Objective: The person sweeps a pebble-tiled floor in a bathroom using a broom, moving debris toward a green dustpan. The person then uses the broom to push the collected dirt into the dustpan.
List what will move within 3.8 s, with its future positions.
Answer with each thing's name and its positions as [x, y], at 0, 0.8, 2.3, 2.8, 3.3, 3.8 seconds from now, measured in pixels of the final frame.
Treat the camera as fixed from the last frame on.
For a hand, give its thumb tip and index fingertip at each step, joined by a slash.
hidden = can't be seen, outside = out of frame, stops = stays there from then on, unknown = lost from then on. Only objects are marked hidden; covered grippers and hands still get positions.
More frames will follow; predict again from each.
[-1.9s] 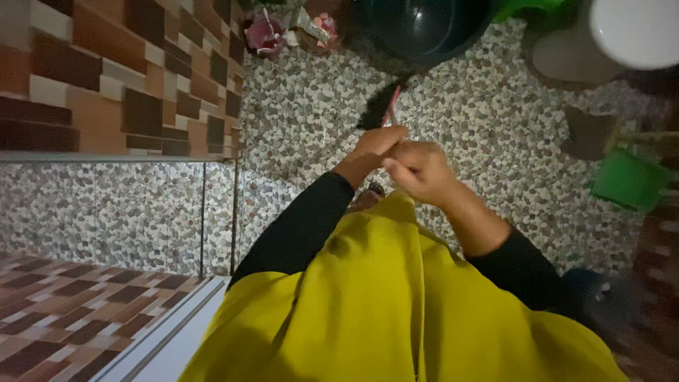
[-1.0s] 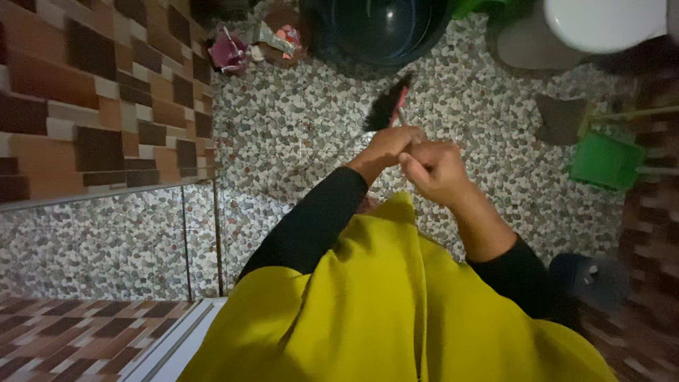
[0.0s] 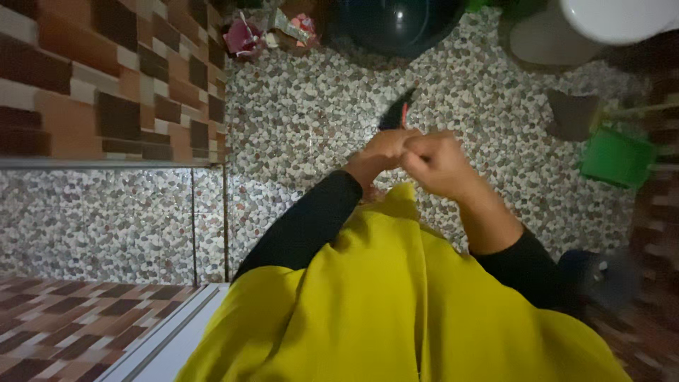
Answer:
broom with red head and black bristles: [402, 115] [347, 150] [291, 180] [388, 159] [306, 187] [361, 166]
left hand: [417, 149]/[422, 149] [370, 189]/[372, 182] [350, 181]/[351, 179] [393, 190]/[395, 185] [364, 185]/[364, 183] [390, 179]/[392, 174]
right hand: [402, 154]/[417, 164] [354, 193]/[361, 198] [394, 185]/[415, 208] [358, 198]/[360, 201] [404, 182]/[426, 211] [364, 185]/[375, 198]

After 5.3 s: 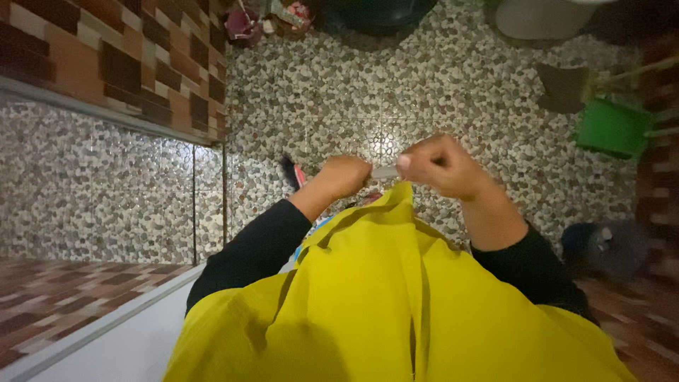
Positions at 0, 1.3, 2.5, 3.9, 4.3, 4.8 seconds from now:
broom with red head and black bristles: [298, 174] [369, 152] [433, 116] [298, 121] [373, 112] [278, 99]
left hand: [362, 181]/[359, 178] [399, 183]/[397, 180] [436, 167]/[440, 157] [355, 143]/[356, 142] [381, 156]/[384, 155] [341, 126]/[341, 125]
right hand: [402, 162]/[433, 179] [395, 180]/[408, 190] [422, 201]/[447, 207] [392, 139]/[397, 158] [355, 148]/[379, 157] [368, 119]/[384, 140]

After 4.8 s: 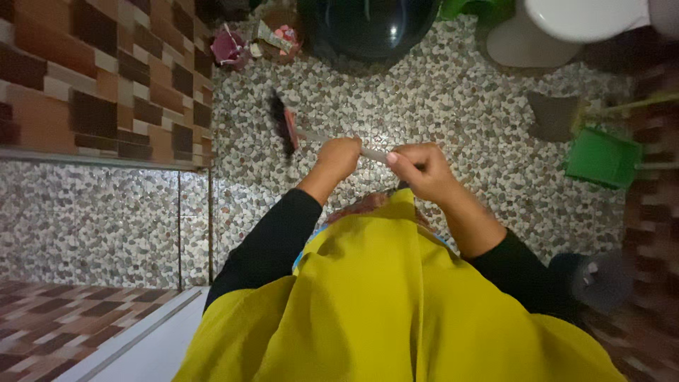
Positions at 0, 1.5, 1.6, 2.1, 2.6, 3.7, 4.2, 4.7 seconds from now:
broom with red head and black bristles: [295, 131] [347, 122] [338, 112] [350, 96] [387, 93] [315, 121] [316, 135] [324, 130]
left hand: [355, 152]/[355, 151] [387, 147]/[391, 148] [383, 140]/[386, 137] [388, 134]/[392, 122] [414, 124]/[416, 126] [362, 143]/[364, 145] [348, 161]/[349, 160] [361, 166]/[366, 163]
right hand: [390, 158]/[405, 177] [402, 132]/[421, 156] [422, 126]/[433, 155] [397, 128]/[409, 146] [430, 113]/[441, 139] [367, 129]/[382, 155] [320, 153]/[332, 164] [358, 168]/[385, 191]

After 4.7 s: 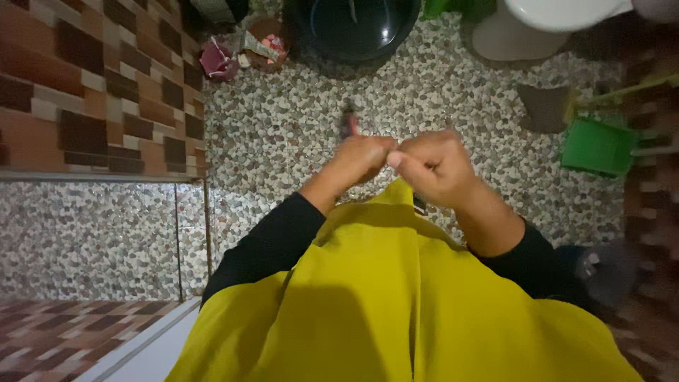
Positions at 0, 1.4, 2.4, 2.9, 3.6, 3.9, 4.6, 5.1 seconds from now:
broom with red head and black bristles: [351, 124] [448, 129] [432, 81] [548, 7] [525, 49] outside [563, 53] [497, 56]
left hand: [385, 157]/[390, 154] [461, 160]/[460, 157] [454, 119]/[450, 116] [537, 68]/[542, 68] [532, 91]/[536, 91] [529, 56]/[533, 54] [564, 103]/[573, 105] [517, 104]/[515, 102]
right hand: [395, 155]/[422, 175] [497, 161]/[509, 174] [489, 110]/[501, 126] [636, 43]/[617, 80] [642, 50]/[616, 73] [643, 39]/[610, 63] outside/[657, 105] [605, 84]/[593, 111]

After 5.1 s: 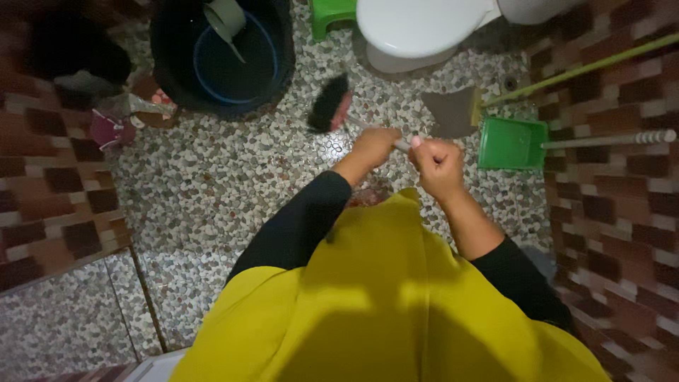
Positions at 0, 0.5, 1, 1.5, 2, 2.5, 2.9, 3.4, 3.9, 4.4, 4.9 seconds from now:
broom with red head and black bristles: [341, 112] [387, 136] [336, 144] [345, 138] [328, 149] [330, 143] [275, 174] [326, 141] [278, 182] [335, 155] [278, 196]
left hand: [394, 144]/[394, 142] [423, 173]/[428, 174] [386, 163]/[388, 161] [390, 178]/[395, 173] [386, 171]/[387, 166] [379, 177]/[384, 171] [345, 173]/[347, 171] [368, 179]/[373, 171] [341, 187]/[342, 184] [375, 186]/[373, 182] [345, 190]/[347, 189]
right hand: [416, 141]/[418, 164] [459, 171]/[462, 198] [391, 162]/[407, 181] [410, 201]/[438, 218] [377, 176]/[390, 186] [366, 193]/[393, 207] [353, 158]/[375, 181] [329, 191]/[355, 201] [340, 179]/[355, 198] [327, 202]/[349, 213] [352, 189]/[380, 204]

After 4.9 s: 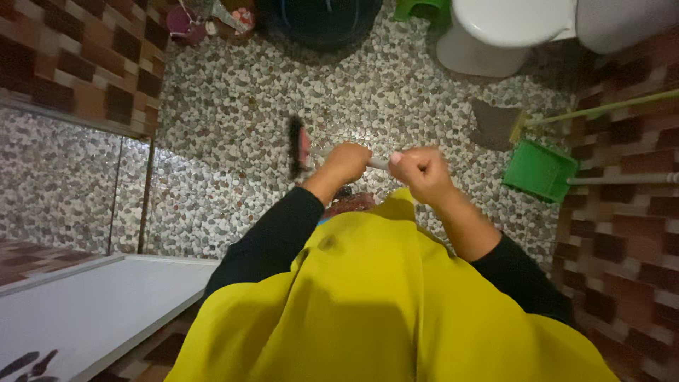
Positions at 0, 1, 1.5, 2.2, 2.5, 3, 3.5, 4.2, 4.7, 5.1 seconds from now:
broom with red head and black bristles: [304, 147] [321, 168] [400, 162] [369, 166] [374, 160] [351, 199] [414, 187] [501, 180] [419, 180] [498, 182]
left hand: [363, 164]/[364, 163] [371, 180]/[372, 178] [424, 193]/[423, 185] [400, 195]/[401, 193] [409, 192]/[409, 189] [399, 206]/[395, 205] [459, 209]/[458, 204] [484, 216]/[483, 209] [452, 211]/[453, 205] [481, 218]/[488, 212]
right hand: [395, 156]/[415, 179] [403, 184]/[407, 200] [413, 210]/[425, 215] [383, 205]/[399, 211] [424, 214]/[439, 225] [413, 205]/[430, 221] [549, 227]/[557, 255] [497, 247]/[510, 257] [511, 228]/[506, 240] [515, 246]/[522, 260]

